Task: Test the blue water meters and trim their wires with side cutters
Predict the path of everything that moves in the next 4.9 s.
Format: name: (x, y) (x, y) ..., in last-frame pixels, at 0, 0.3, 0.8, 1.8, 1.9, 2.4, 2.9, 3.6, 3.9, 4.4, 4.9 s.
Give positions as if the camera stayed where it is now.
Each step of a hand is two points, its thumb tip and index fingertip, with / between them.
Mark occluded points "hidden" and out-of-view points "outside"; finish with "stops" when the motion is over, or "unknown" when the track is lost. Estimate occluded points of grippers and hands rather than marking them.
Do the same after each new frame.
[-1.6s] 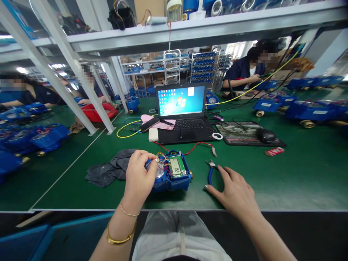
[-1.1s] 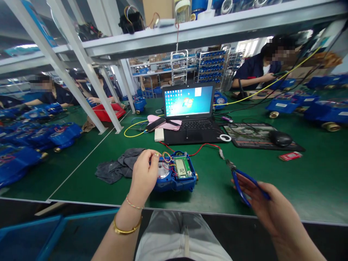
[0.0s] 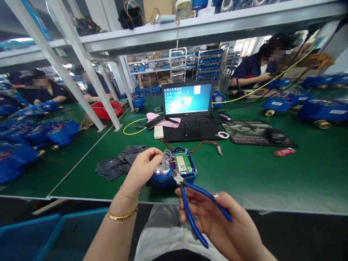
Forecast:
blue-handled side cutters: (193, 199) (183, 192) (178, 188) (216, 184) (226, 178) (212, 159) stops
left hand: (163, 156)/(163, 160) (162, 157)/(164, 160) (161, 159)/(163, 161) (162, 147)/(162, 152) (163, 146)/(163, 152) (162, 146)/(162, 152) (166, 148)/(169, 149) (158, 152)/(164, 151) (160, 155)/(166, 150) (166, 153)/(168, 157) (165, 148)/(163, 161)
right hand: (212, 190)/(184, 193) (195, 182)/(175, 186) (187, 179)/(170, 181) (237, 193)/(210, 176) (234, 184)/(217, 170) (210, 172)/(214, 158) (206, 172)/(204, 161) (201, 174)/(199, 167) stops

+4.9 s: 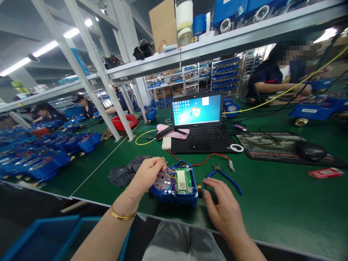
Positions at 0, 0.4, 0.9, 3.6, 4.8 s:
blue water meter: (88, 142) (88, 142) (88, 142) (88, 142) (85, 149)
grey cloth: (124, 173) (124, 173) (124, 173) (95, 149) (114, 149)
left hand: (165, 160)/(164, 173) (166, 166)/(168, 167) (166, 166)/(165, 169) (124, 150)/(123, 146) (89, 149)/(80, 150)

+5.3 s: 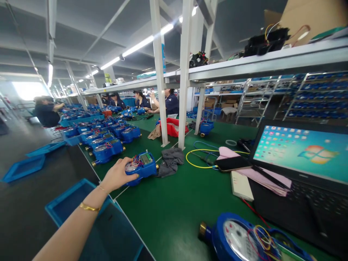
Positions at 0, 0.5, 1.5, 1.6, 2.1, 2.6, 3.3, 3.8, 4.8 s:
blue water meter: (253, 243) (259, 252) outside outside outside outside outside outside (260, 259)
blue water meter: (141, 167) (180, 180) (194, 209) (192, 214) (190, 225) (190, 231) (186, 228) (185, 227) (195, 185)
left hand: (138, 174)/(133, 162) (172, 192)/(171, 170) (190, 233)/(176, 205) (187, 236)/(174, 208) (175, 208)/(180, 207) (182, 204)/(182, 208) (189, 194)/(190, 200) (190, 195)/(190, 200) (183, 199)/(189, 170)

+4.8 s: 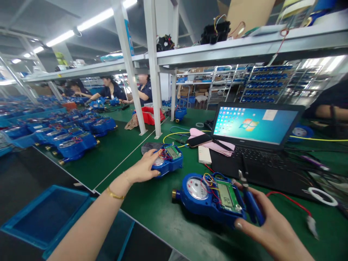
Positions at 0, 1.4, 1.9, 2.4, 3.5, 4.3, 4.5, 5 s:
blue-handled side cutters: (250, 199) hidden (218, 178) (209, 163) outside (286, 240) (284, 222) (287, 208)
blue water meter: (212, 199) (199, 191) (191, 188) (184, 167) (199, 173) stops
blue water meter: (166, 160) (185, 146) stops
blue water meter: (77, 147) (77, 145) (91, 158) (108, 176) outside outside outside outside
left hand: (158, 174)/(162, 151) (79, 145)/(71, 143) unknown

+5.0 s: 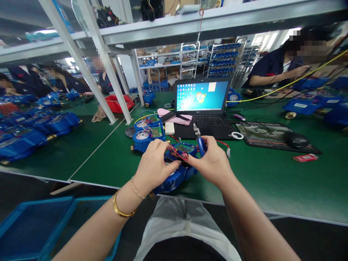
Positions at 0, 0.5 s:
blue-handled side cutters: (200, 141) (213, 157)
left hand: (175, 159)/(172, 151) (174, 150)/(171, 149)
right hand: (182, 153)/(197, 140) (214, 156)/(204, 155)

